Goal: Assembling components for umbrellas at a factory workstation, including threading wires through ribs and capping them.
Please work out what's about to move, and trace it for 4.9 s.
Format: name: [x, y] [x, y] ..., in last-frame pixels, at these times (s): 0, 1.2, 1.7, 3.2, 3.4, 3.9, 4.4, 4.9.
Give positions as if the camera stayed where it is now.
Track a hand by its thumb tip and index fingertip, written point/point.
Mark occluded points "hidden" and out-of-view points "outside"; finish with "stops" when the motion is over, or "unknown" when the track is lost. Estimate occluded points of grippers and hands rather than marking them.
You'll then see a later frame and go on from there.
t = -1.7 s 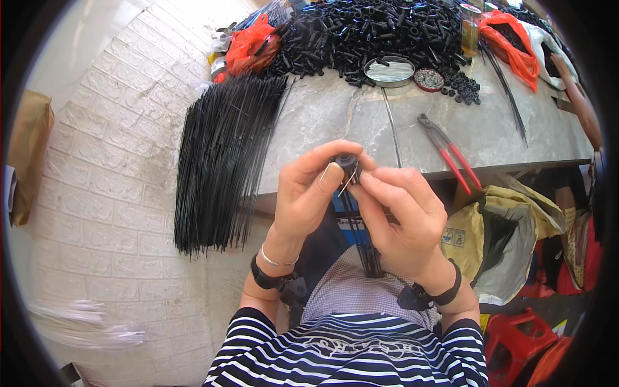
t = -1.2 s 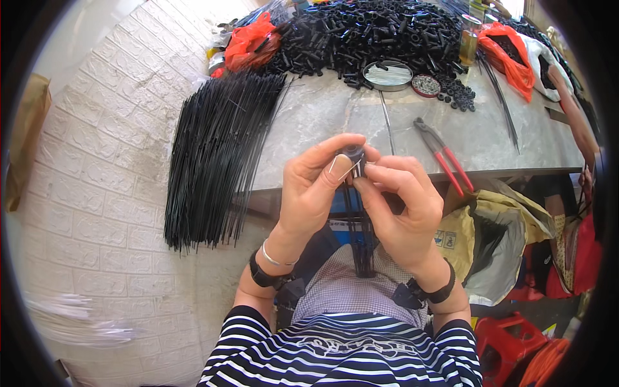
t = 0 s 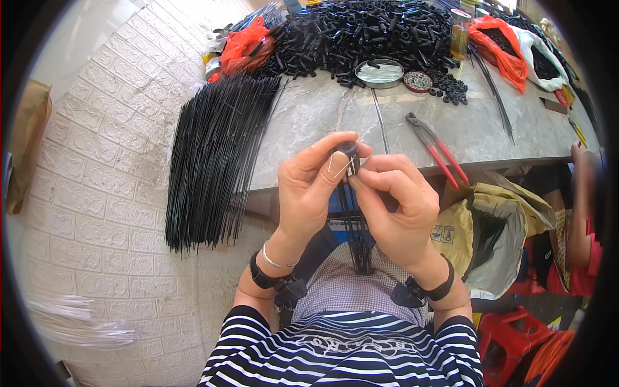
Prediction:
black umbrella rib bundle with wired hub: [352, 203] [338, 213] [343, 209] [355, 213] [363, 211] [369, 235] [374, 242] [377, 250]
left hand: [343, 160]/[351, 134] [333, 168]/[331, 137] [320, 176]/[330, 143] [333, 199]/[348, 161] [333, 190]/[350, 157] [345, 225]/[362, 192] [361, 247]/[382, 208] [367, 263]/[392, 223]
right hand: [359, 181]/[365, 174] [337, 198]/[346, 189] [344, 184]/[346, 171] [353, 189]/[353, 174] [354, 187]/[355, 174] [366, 212]/[368, 207] [381, 233]/[384, 224] [389, 247]/[394, 233]

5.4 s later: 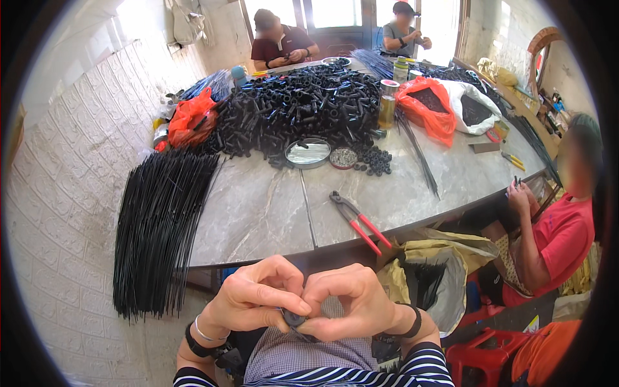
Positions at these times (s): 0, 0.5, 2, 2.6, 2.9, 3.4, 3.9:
black umbrella rib bundle with wired hub: [297, 323] [293, 306] [271, 308] [269, 296] [272, 283] [265, 298] [250, 318]
left hand: [288, 337]/[307, 306] [288, 295]/[294, 270] [269, 275]/[270, 242] [260, 263]/[272, 227] [267, 246]/[277, 221] [255, 278]/[267, 250] [239, 287]/[242, 253]
right hand: [305, 327]/[308, 315] [299, 294]/[305, 282] [272, 293]/[260, 287] [272, 278]/[256, 276] [272, 269]/[258, 265] [269, 291]/[268, 264] [254, 300]/[246, 272]

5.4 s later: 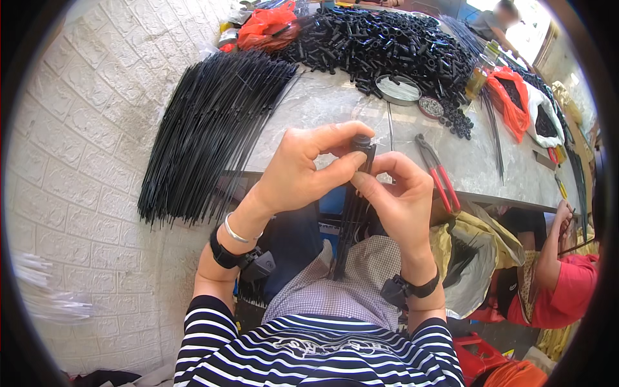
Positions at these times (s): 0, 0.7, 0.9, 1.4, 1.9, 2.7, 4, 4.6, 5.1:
black umbrella rib bundle with wired hub: [352, 203] [340, 209] [337, 211] [341, 184] [385, 175] [361, 227] [329, 183] [343, 195] [343, 197]
red-handled pincers: [437, 170] [437, 170] [437, 170] hidden hidden hidden [369, 200] [372, 225] [371, 227]
left hand: [357, 162]/[365, 132] [355, 168]/[362, 137] [353, 165]/[361, 134] [337, 95]/[386, 86] [369, 154]/[405, 117] [359, 234]/[376, 191] [316, 161]/[345, 176] [336, 175]/[355, 196] [337, 177]/[358, 193]
right hand: [357, 177]/[361, 168] [341, 180]/[367, 169] [336, 186]/[362, 172] [342, 182]/[335, 178] [384, 197]/[412, 141] [376, 228]/[377, 235] [397, 216]/[389, 191] [381, 249]/[390, 227] [381, 265]/[385, 238]

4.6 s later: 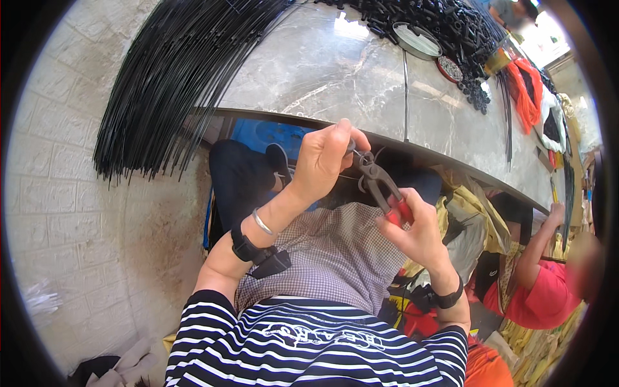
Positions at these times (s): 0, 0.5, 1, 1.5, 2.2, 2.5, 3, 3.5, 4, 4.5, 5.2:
black umbrella rib bundle with wired hub: [349, 148] [349, 150] [347, 155] [347, 157] [348, 161] [346, 159] [332, 130] [342, 102] [351, 120] [347, 131] [330, 156]
red-handled pincers: [385, 192] [383, 196] [379, 198] [380, 201] [372, 203] [374, 200] [381, 192] [432, 118] [437, 124] stops
left hand: [343, 121]/[362, 151] [345, 124]/[367, 148] [342, 131]/[363, 154] [344, 135]/[363, 158] [350, 123]/[368, 168] [346, 122]/[366, 167] [323, 99]/[360, 113] [338, 104]/[350, 107] [348, 121]/[357, 128] [344, 135]/[353, 139] [322, 164]/[337, 156]
right hand: [383, 219]/[397, 194] [382, 238]/[389, 206] [382, 240]/[387, 218] [384, 237]/[397, 213] [378, 238]/[368, 211] [381, 233]/[375, 207] [391, 220]/[383, 207] [434, 142]/[440, 120] [449, 76]/[448, 73] [465, 67]/[459, 65] [459, 64]/[458, 65]

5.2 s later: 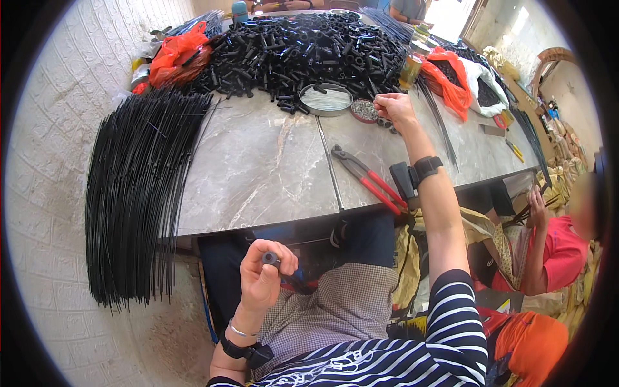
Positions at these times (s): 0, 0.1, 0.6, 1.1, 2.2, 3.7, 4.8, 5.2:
tiny metal fastener: [375, 99] [376, 98] [374, 99] [380, 95] [379, 98] [270, 250] [274, 250] [275, 251]
right hand: [375, 97]/[374, 98] [377, 97]/[376, 97] [375, 96]/[374, 97] [378, 94]/[377, 97] [377, 97]/[381, 108] [279, 251]/[271, 249] unknown

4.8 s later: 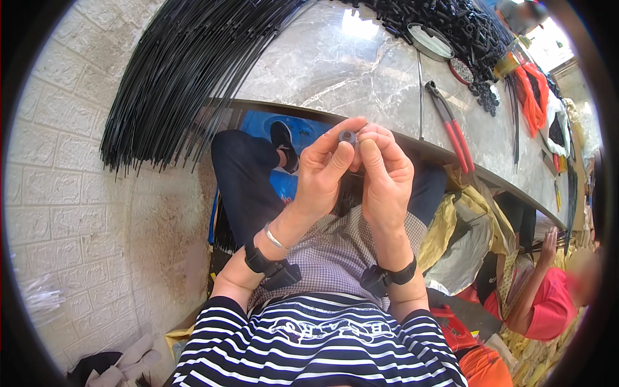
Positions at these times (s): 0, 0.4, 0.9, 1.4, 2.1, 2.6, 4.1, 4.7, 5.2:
black umbrella rib bundle with wired hub: [347, 143] [347, 144] [349, 145] [348, 147] [349, 148] [352, 148] [345, 157] [346, 158] [350, 154]
red-handled pincers: [450, 123] [450, 123] [450, 123] [450, 123] [450, 123] [450, 123] [385, 201] [384, 203] [395, 201]
left hand: [347, 148]/[359, 122] [346, 150]/[359, 124] [349, 153]/[360, 126] [354, 155]/[357, 126] [354, 158]/[356, 129] [354, 154]/[368, 133] [337, 120]/[365, 148] [340, 123]/[368, 151] [338, 120]/[370, 145]

